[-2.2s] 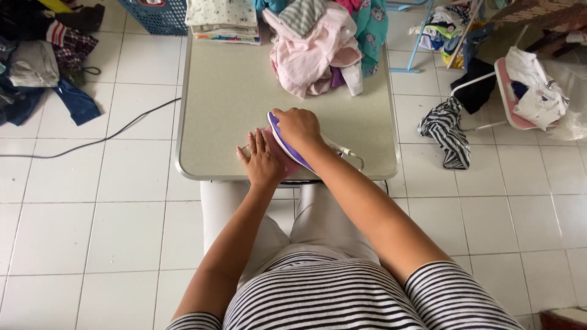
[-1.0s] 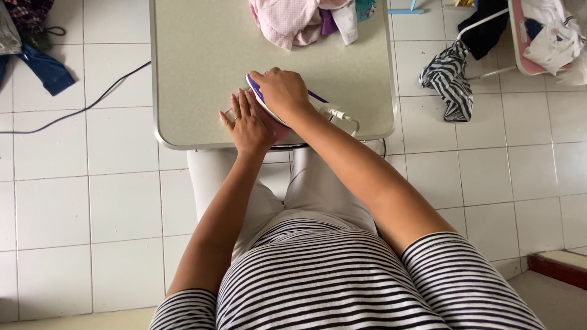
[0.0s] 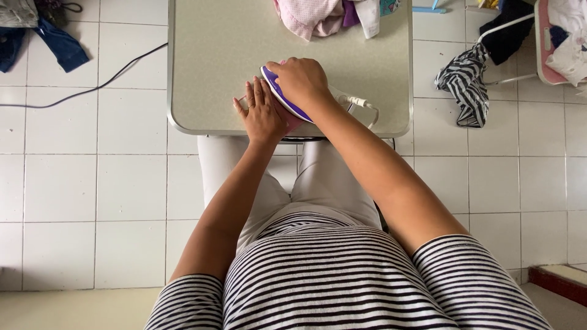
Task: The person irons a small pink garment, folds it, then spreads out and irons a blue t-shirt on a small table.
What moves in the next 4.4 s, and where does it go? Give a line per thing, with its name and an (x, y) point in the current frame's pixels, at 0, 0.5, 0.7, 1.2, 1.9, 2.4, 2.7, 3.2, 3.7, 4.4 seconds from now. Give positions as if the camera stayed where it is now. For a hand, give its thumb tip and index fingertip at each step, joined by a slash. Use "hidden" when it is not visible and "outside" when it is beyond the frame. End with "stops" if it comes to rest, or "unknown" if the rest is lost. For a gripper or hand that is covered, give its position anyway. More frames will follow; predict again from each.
purple and white iron: (297, 97) (296, 100) (297, 99) (296, 99) (296, 100) (301, 100) (315, 85) (377, 80) (386, 64) (386, 64)
left hand: (291, 110)/(261, 80) (301, 109)/(261, 80) (307, 114)/(264, 80) (283, 108)/(265, 80) (279, 109)/(267, 83) (280, 108)/(267, 84) (280, 111)/(266, 84) (277, 110)/(264, 84) (273, 125)/(248, 97) (247, 137)/(232, 123)
right hand: (278, 77)/(274, 69) (278, 79)/(273, 69) (278, 75)/(276, 67) (279, 77)/(270, 64) (280, 78)/(272, 64) (286, 76)/(278, 60) (305, 63)/(301, 39) (395, 75)/(398, 82) (374, 122)/(410, 111) (281, 145)/(275, 150)

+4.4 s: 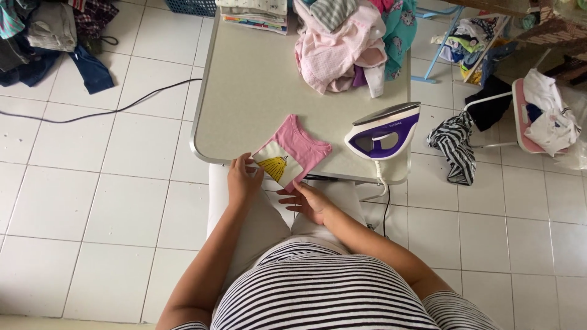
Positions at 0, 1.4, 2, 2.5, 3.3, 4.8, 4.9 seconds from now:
small pink shirt with yellow print: (290, 153) outside outside outside stops
blue t-shirt: hidden outside outside outside (325, 26) (289, 110) (290, 112)
left hand: (262, 169)/(249, 155) (266, 127)/(263, 114) (269, 128)/(272, 117) (271, 128)/(274, 120) (282, 135)/(271, 121) (238, 22)/(231, 26) outside
right hand: (292, 180)/(285, 184) outside outside outside (316, 87)/(305, 95) (311, 131)/(321, 110) (307, 140)/(315, 119)

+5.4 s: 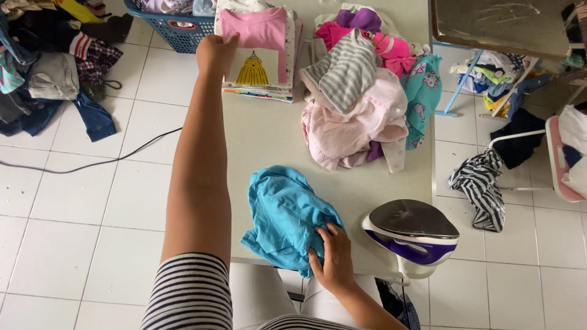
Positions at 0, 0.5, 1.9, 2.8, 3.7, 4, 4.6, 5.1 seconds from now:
small pink shirt with yellow print: (254, 48) (256, 48) hidden (248, 129) stops
blue t-shirt: (290, 218) (291, 222) (292, 267) outside (308, 265) (331, 291) outside outside
left hand: (235, 36)/(231, 53) (232, 27)/(232, 29) (284, 283)/(279, 259) (198, 306)/(210, 318) outside/(321, 326) outside/(282, 297) outside outside
right hand: (310, 250)/(318, 229) (311, 253)/(317, 232) (323, 274)/(318, 270) outside/(349, 307) (311, 312)/(306, 279) (380, 293)/(372, 279) outside outside/(305, 313)

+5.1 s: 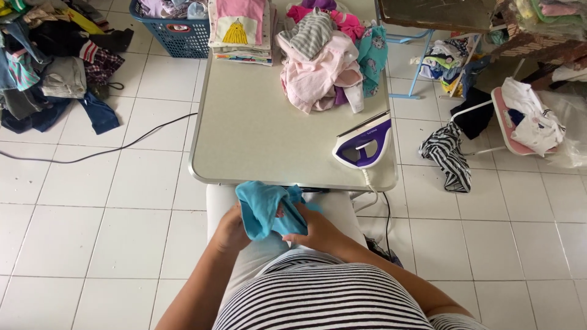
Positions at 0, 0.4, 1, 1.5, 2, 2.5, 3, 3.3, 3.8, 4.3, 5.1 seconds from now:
purple and white iron: (363, 143) (363, 143) (363, 143) (363, 143) (363, 143) (363, 143) (363, 143) (373, 139) (387, 146) stops
blue t-shirt: (270, 208) (264, 189) (278, 185) (283, 117) (281, 154) (275, 160) (275, 167) stops
left hand: (269, 199)/(270, 212) (180, 188)/(185, 205) (212, 168)/(219, 172) (166, 167)/(182, 162) (243, 197)/(227, 186) (199, 194)/(198, 195) (229, 189)/(218, 178) (283, 184)/(283, 173) (266, 173)/(254, 154) (266, 173)/(255, 154) (277, 171)/(259, 148)
right hand: (282, 237)/(287, 206) (350, 185)/(339, 172) (365, 144)/(337, 131) (366, 137)/(356, 110) (341, 204)/(327, 187) (361, 206)/(340, 191) (365, 165)/(396, 164) (385, 153)/(390, 151) (393, 164)/(424, 157) (310, 153)/(335, 144) (312, 133)/(330, 120)

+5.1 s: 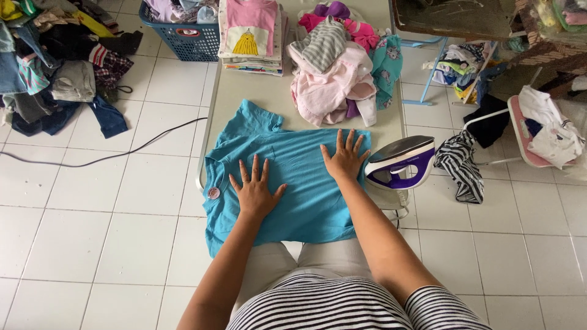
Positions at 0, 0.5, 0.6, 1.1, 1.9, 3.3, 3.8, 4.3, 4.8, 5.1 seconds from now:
purple and white iron: (401, 163) (401, 163) (401, 163) (373, 149) (320, 174) (321, 165) (322, 166) (321, 170) (321, 174) (322, 166)
left hand: (285, 185)/(267, 161) (285, 184)/(264, 157) (285, 183)/(263, 155) (284, 183)/(264, 159) (275, 167)/(272, 149) (276, 163)/(276, 143) stops
right hand: (322, 145)/(341, 131) (361, 200)/(379, 199) (390, 193)/(424, 195) (375, 149)/(388, 140) (307, 152)/(319, 162) (308, 149)/(324, 158) (310, 149)/(324, 155) (306, 157)/(321, 160) (307, 165)/(321, 162) (308, 154)/(324, 153)

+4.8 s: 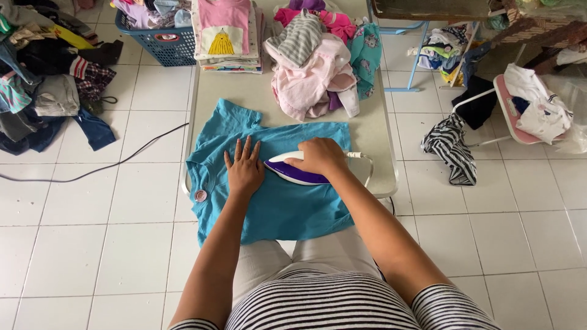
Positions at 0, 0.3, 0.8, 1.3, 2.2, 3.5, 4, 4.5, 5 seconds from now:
right hand: (289, 160)/(304, 156) (289, 149)/(306, 147) (290, 150)/(308, 150) (290, 156)/(306, 152) (291, 150)/(309, 148) (294, 148)/(311, 145) (295, 152)/(313, 151) (294, 161)/(313, 157) (295, 162)/(313, 157)

